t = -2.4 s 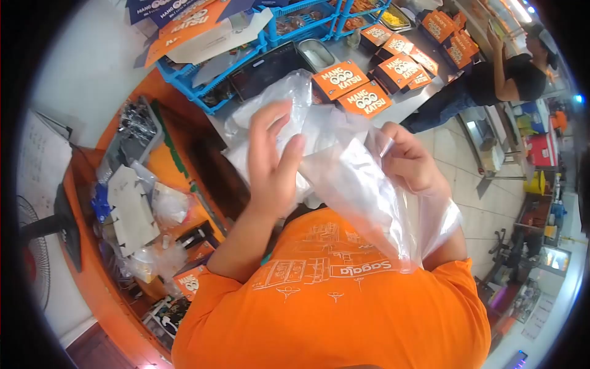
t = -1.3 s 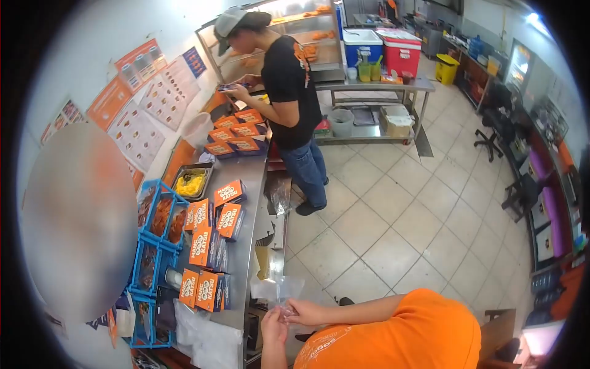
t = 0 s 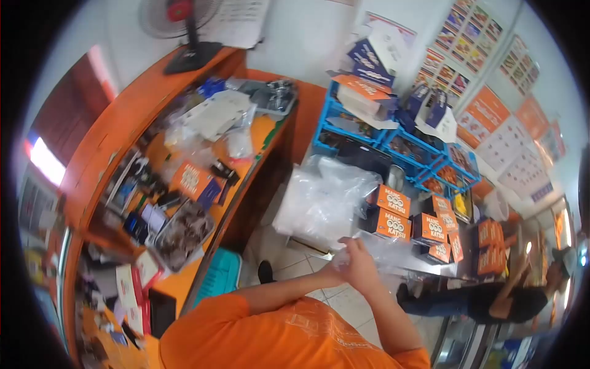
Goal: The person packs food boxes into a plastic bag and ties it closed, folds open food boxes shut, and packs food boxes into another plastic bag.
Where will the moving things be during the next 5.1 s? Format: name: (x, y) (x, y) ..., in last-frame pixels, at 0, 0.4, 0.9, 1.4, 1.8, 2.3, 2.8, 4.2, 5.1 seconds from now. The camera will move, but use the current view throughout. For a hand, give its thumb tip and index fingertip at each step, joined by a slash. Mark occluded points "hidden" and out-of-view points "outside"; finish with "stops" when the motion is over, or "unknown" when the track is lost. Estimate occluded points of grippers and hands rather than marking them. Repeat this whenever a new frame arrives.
clear plastic bag: (373, 254) (324, 232) (306, 184) (345, 209) (342, 210) (332, 190) (330, 196) (324, 205) (333, 202)
orange Mang Katsu food box: (392, 225) (392, 225) (392, 225) (392, 225) (392, 225) (390, 238) (379, 171) (310, 202) (310, 202)
orange Mang Katsu food box: hidden hidden hidden hidden hidden hidden (347, 167) (378, 233) (337, 210)
left hand: (352, 274)/(357, 259) (291, 212)/(297, 199) (282, 194)/(280, 187) (286, 211)/(281, 198) (308, 161)/(305, 181) (295, 184)/(292, 188) (302, 182)/(306, 184) (291, 164)/(284, 168) (294, 175)/(302, 182)
right hand: (354, 259)/(356, 241) (370, 230)/(380, 216) (351, 212)/(350, 210) (395, 247)/(394, 243) (391, 238)/(392, 217) (392, 249)/(400, 234) (376, 186)/(387, 158) (380, 247)/(381, 226) (325, 211)/(353, 201)

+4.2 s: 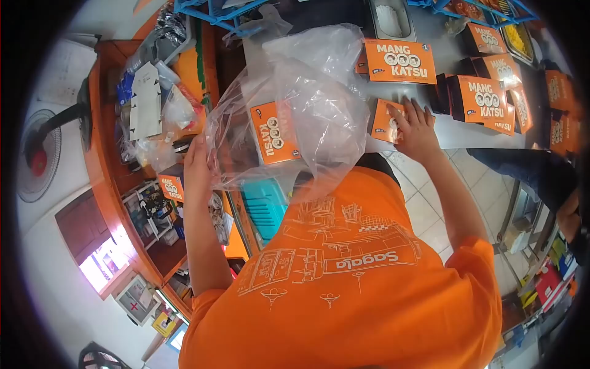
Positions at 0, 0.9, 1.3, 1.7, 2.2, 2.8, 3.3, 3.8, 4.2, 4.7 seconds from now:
clear plastic bag: (286, 129) (279, 145) (272, 142) (285, 137) (283, 132) (232, 149) (257, 141) (299, 123) (289, 120) (292, 122)
orange Mang Katsu food box: (391, 122) (309, 122) (314, 117) (312, 125) stops
orange Mang Katsu food box: (399, 61) (399, 61) (399, 61) (399, 61) (393, 62) (244, 173) (262, 133) stops
orange Mang Katsu food box: (480, 98) (480, 98) (480, 98) (480, 98) (480, 98) (480, 98) (480, 98) (479, 97) (468, 96) (440, 126)
left hand: (202, 138)/(206, 134) (220, 134)/(236, 130) (212, 130)/(226, 123) (191, 138)/(201, 131) (199, 146)/(199, 141) (201, 149)/(209, 147) (216, 141)/(222, 141) (266, 150)/(252, 124) (228, 131)/(223, 122) (206, 128)/(210, 135)
right hand: (403, 134)/(392, 107) (297, 128)/(327, 92) (301, 123)/(333, 94) (360, 206)/(334, 157) (409, 82)/(388, 43) (260, 191)/(256, 132) (281, 157)/(291, 125) (469, 105)/(482, 100) (480, 111)/(475, 76) (420, 167)/(451, 71)

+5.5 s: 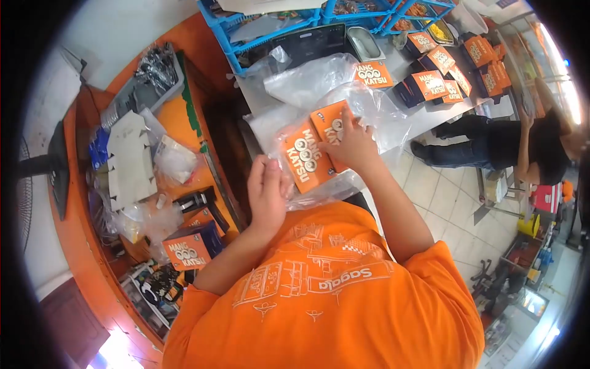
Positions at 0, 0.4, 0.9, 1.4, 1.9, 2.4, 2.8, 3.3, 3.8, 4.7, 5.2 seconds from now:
clear plastic bag: (336, 148) (325, 141) (327, 139) (322, 159) (336, 160) (328, 136) (328, 148) (337, 147) (321, 165) (329, 152) (345, 142)
orange Mang Katsu food box: (428, 85) (428, 85) (421, 88) (390, 125) (305, 138) (305, 142) (300, 153) (308, 153) (308, 153) (308, 153) (314, 154)
orange Mang Katsu food box: hidden hidden hidden hidden (418, 88) (418, 88) (411, 93) (440, 88) (357, 118) (345, 131) (357, 132)
left hand: (272, 161)/(276, 174) (245, 145)/(250, 160) (266, 156)/(270, 174) (278, 157)/(286, 164) (293, 157)/(291, 145) (309, 149)/(291, 125) (303, 165)/(281, 148) (282, 158)/(287, 152) (270, 157)/(282, 168) (279, 169)/(292, 154) (263, 174)/(262, 160)
right hand: (327, 147)/(352, 107) (444, 107)/(431, 89) (438, 92)/(422, 74) (439, 143)/(390, 90) (305, 156)/(316, 117) (426, 97)/(421, 82) (425, 96)/(411, 78) (462, 112)/(432, 85) (362, 148)/(369, 106) (361, 134)/(374, 114) (432, 94)/(432, 76)

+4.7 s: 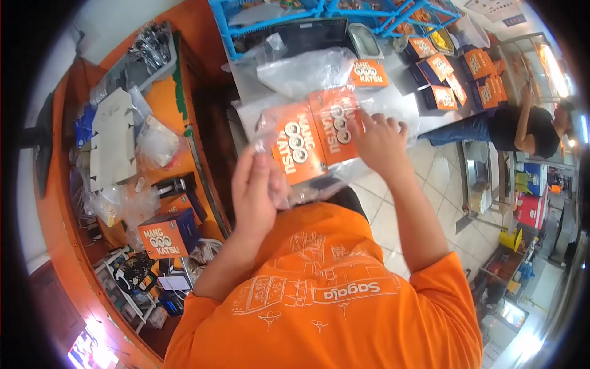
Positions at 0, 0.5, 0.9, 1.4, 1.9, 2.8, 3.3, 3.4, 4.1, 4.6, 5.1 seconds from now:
clear plastic bag: (318, 143) (337, 132) (443, 126) (449, 106) (446, 100) (447, 89) (429, 84) (428, 81) (437, 106) (446, 96) (434, 82)
orange Mang Katsu food box: (294, 143) (302, 143) (379, 126) (417, 104) (406, 104) (406, 104) (406, 104) hidden hidden hidden hidden
orange Mang Katsu food box: (336, 125) (348, 124) (420, 126) (447, 110) (423, 104) stops
orange Mang Katsu food box: (442, 97) (442, 97) (442, 97) (442, 97) (450, 100) (496, 119) (420, 90) (394, 85) (409, 99) stops
orange Mang Katsu food box: (438, 66) (438, 66) (438, 66) (438, 66) (438, 66) (438, 66) (438, 66) (438, 66) (438, 66) (438, 64) (466, 86)
left hand: (264, 155)/(279, 140) (246, 158)/(246, 143) (416, 105)/(367, 23) (420, 49)/(403, 31) (424, 82)/(407, 67) (420, 92)/(412, 50) (414, 111)/(404, 62) (420, 114)/(412, 63) (404, 99)/(397, 64) (431, 95)/(403, 54) (428, 84)/(388, 40)
right hand: (352, 128)/(367, 110) (431, 95)/(433, 77) (465, 97)/(451, 93) (482, 73)/(469, 68) (464, 108)/(461, 97) (495, 120)/(493, 97) (417, 97)/(412, 75) (403, 93)/(408, 74) (469, 65)/(459, 52) (446, 74)/(435, 52) (479, 106)/(459, 76)

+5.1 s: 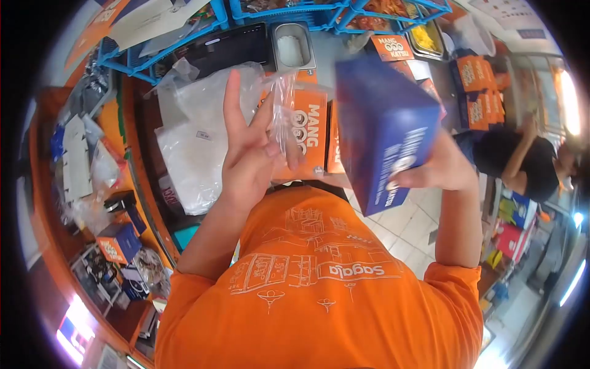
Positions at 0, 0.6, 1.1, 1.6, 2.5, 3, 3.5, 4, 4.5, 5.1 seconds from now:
clear plastic bag: (309, 134) (311, 156) (336, 151) (358, 138) (342, 160) (333, 157) (324, 158) (322, 155) (333, 157) (329, 157)
orange Mang Katsu food box: (387, 134) (359, 128) (346, 153) stops
left hand: (281, 148)/(239, 75) (275, 197)/(265, 113) (274, 192)/(269, 121) (315, 114)/(311, 114) (286, 145)/(287, 132) (295, 130)/(303, 142) (319, 154)/(324, 152) (324, 153)/(328, 141) (325, 152)/(326, 146) (327, 154)/(326, 153)
right hand: (400, 175)/(388, 110) (353, 138)/(384, 126) (436, 184)/(430, 179) (382, 171)/(400, 112) (398, 160)/(388, 133) (365, 130)/(354, 130) (345, 141)/(336, 117) (339, 166)/(352, 127) (345, 163)/(347, 156) (339, 166)/(349, 148)

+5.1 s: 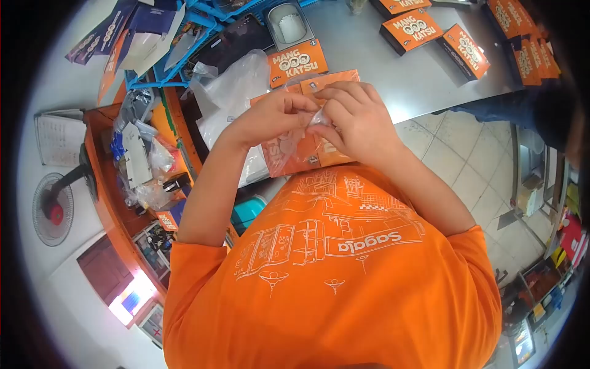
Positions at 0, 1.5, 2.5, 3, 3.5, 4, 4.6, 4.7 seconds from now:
left hand: (311, 120)/(318, 119) (282, 110)/(287, 99) (300, 115)/(300, 105) (302, 118)/(302, 109) (307, 124)/(303, 119) (298, 123)/(294, 111) (299, 101)/(303, 108) (296, 100)/(301, 107)
right hand: (322, 130)/(325, 109) (326, 122)/(328, 117) (339, 125)/(318, 122) (318, 121)/(320, 115) (324, 124)/(323, 119) (320, 125)/(322, 118) (302, 127)/(319, 125) (302, 123)/(319, 120)

